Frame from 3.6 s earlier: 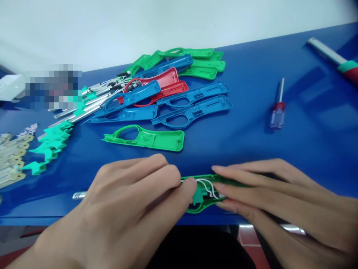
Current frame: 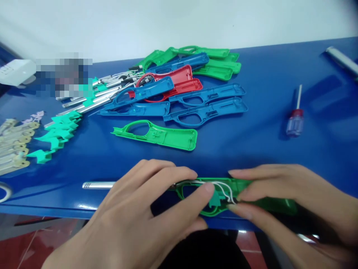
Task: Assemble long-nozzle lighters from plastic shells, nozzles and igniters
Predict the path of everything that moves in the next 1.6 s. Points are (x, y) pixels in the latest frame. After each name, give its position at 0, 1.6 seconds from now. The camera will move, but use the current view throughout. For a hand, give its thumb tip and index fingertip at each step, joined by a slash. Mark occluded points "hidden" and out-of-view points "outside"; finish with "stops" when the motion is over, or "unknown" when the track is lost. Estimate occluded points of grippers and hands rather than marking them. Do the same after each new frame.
green lighter shell with nozzle and igniter: (221, 196) (190, 167)
left hand: (200, 215)/(213, 193) (131, 165)/(146, 156)
right hand: (240, 203)/(242, 202) (227, 179)/(224, 159)

